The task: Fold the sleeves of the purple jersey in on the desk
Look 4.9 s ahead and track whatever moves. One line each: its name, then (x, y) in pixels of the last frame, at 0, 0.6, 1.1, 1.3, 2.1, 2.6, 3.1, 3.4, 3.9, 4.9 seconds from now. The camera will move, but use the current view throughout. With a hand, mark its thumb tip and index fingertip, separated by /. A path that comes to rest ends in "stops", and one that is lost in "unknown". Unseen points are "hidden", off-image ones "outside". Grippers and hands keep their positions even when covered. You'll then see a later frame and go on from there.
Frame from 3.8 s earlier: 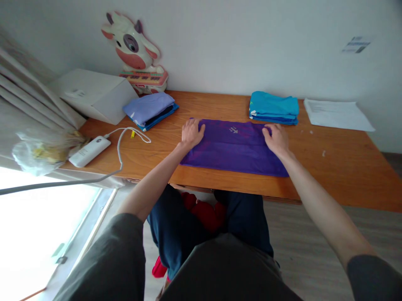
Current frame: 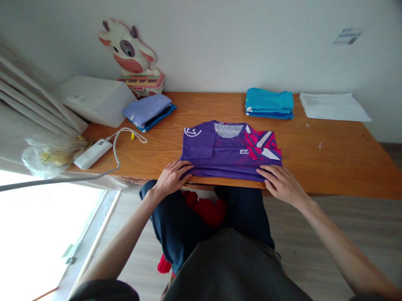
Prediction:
left hand: (191, 175)/(196, 168) (190, 164)/(193, 163) (198, 165)/(199, 165) (205, 160)/(204, 156) (159, 148)/(153, 150) (185, 149)/(178, 139) (181, 148)/(175, 138) (195, 143)/(190, 132) (184, 140)/(179, 130) (193, 171)/(198, 167)
right hand: (267, 180)/(256, 170) (267, 169)/(261, 165) (256, 171)/(253, 169) (254, 163)/(253, 161) (300, 154)/(311, 141) (272, 148)/(281, 138) (280, 148)/(285, 138) (263, 143)/(267, 132) (275, 141)/(281, 131) (268, 175)/(261, 170)

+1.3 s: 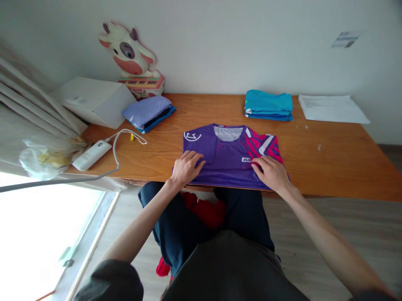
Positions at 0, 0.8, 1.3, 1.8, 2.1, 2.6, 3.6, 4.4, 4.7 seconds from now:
left hand: (204, 161)/(204, 157) (158, 149)/(152, 151) (184, 150)/(177, 140) (180, 149)/(175, 139) (194, 144)/(190, 133) (183, 141)/(178, 131) (192, 172)/(197, 168) (182, 167)/(182, 167) (181, 167)/(180, 167)
right hand: (253, 164)/(252, 162) (300, 155)/(310, 142) (272, 150)/(280, 139) (279, 150)/(284, 139) (263, 145)/(266, 133) (275, 142)/(280, 133) (267, 177)/(260, 171) (266, 170)/(270, 177) (268, 170)/(270, 173)

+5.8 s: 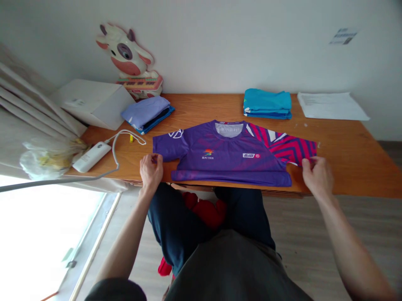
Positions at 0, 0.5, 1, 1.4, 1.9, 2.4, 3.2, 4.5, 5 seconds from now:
left hand: (162, 156)/(160, 156) (161, 145)/(158, 143) (169, 136)/(166, 125) (198, 136)/(201, 130) (202, 140)/(197, 130) (201, 140)/(195, 131) (206, 144)/(200, 132) stops
right hand: (303, 161)/(308, 159) (309, 148)/(309, 147) (289, 141)/(293, 125) (261, 139)/(257, 130) (252, 148)/(253, 135) (255, 141)/(257, 130) (249, 143)/(255, 131) stops

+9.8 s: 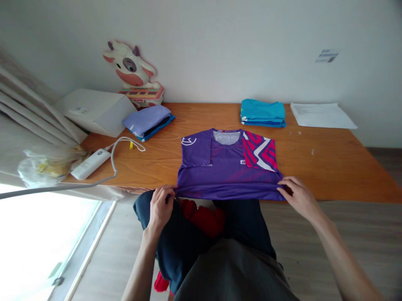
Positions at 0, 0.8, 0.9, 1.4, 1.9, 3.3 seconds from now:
purple jersey: (229, 167) (229, 162) (228, 162) (228, 161) (228, 162) (233, 204)
left hand: (173, 192)/(175, 194) (178, 179)/(180, 176) (176, 176)/(178, 173) (178, 168)/(177, 168) (183, 165)/(178, 162) (144, 229)/(144, 227)
right hand: (278, 188)/(277, 184) (277, 182)/(278, 184) (276, 180)/(277, 182) (276, 173)/(278, 174) (279, 172)/(281, 168) (345, 256)/(346, 257)

